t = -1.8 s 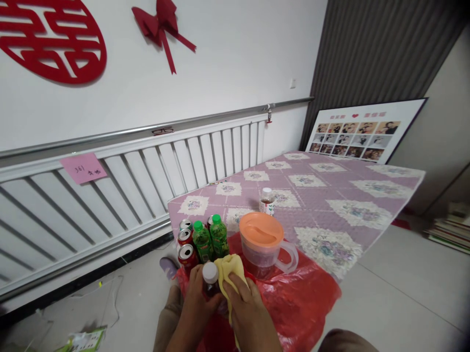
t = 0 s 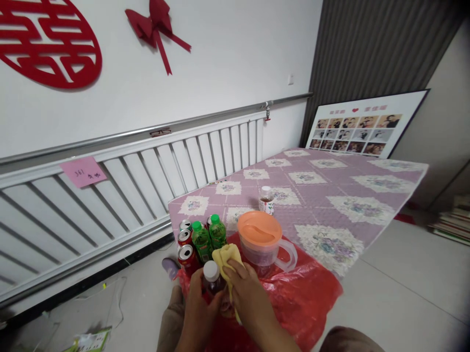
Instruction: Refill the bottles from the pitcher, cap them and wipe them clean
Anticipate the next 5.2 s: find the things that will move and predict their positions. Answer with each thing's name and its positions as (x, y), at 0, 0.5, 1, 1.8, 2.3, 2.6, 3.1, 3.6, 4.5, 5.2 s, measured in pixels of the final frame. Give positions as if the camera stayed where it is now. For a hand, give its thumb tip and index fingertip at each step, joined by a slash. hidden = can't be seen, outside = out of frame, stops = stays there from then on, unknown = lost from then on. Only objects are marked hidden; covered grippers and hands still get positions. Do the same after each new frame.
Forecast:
yellow cloth: (228, 266) (235, 289) (234, 291) (232, 290) (233, 297) (226, 277) (233, 296) (227, 278) (233, 295) (232, 296)
right hand: (236, 285)/(220, 270) (239, 294)/(227, 275) (238, 296)/(227, 275) (236, 295)/(225, 275) (237, 300)/(227, 281) (233, 292)/(221, 273) (237, 301)/(228, 281) (232, 296)/(221, 276) (238, 303)/(229, 282) (235, 300)/(225, 280)

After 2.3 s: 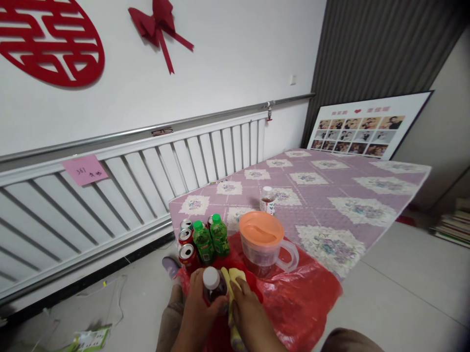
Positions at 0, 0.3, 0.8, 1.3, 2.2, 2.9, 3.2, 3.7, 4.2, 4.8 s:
yellow cloth: (234, 296) (227, 276) (234, 296) (228, 277) (233, 295) (233, 295) (227, 276) (232, 294) (232, 288) (235, 295)
right hand: (238, 299)/(228, 281) (234, 292)/(222, 272) (237, 300)/(228, 281) (233, 296)/(222, 275) (239, 302)/(230, 281) (236, 300)/(225, 279) (233, 292)/(222, 273) (237, 300)/(226, 279) (236, 297)/(225, 278) (239, 300)/(229, 279)

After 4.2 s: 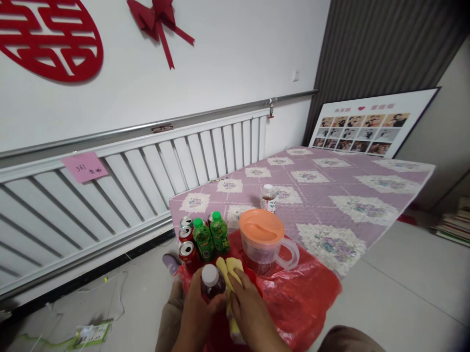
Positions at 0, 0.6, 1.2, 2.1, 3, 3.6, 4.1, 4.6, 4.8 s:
yellow cloth: (231, 286) (235, 292) (234, 291) (235, 283) (233, 291) (233, 291) (229, 281) (222, 289) (232, 276)
clear bottle with white cap: (212, 284) (215, 285) (215, 283) (215, 281) (214, 281) (214, 280) (211, 277) (211, 271) (212, 275)
left hand: (219, 294)/(211, 269) (216, 301)/(210, 267) (220, 292)/(208, 270) (217, 293)/(217, 264) (219, 290)/(212, 266) (219, 292)/(211, 264) (217, 289)/(212, 263) (219, 280)/(215, 268) (218, 286)/(210, 264)
right hand: (235, 294)/(225, 276) (239, 297)/(229, 277) (238, 296)/(229, 276) (239, 296)/(230, 274) (235, 294)/(226, 274) (237, 295)/(227, 275) (229, 309)/(214, 287) (225, 315)/(212, 306) (238, 297)/(222, 283)

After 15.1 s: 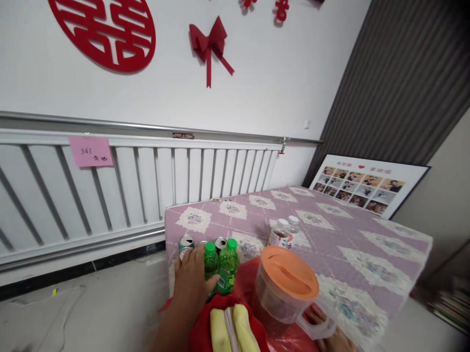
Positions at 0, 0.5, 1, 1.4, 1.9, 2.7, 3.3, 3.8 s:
yellow cloth: (233, 330) (233, 330) (233, 330) (233, 330) (233, 330) (233, 330) (225, 338) outside
green bottle with green cap: (228, 266) (228, 266) (228, 266) (230, 279) (236, 275) (191, 350) outside outside
left hand: (208, 272)/(204, 245) (207, 275)/(203, 248) (219, 264)/(221, 244) (232, 248)/(238, 239) (236, 255)/(243, 248) (173, 344)/(166, 301) outside/(132, 346) outside/(182, 318)

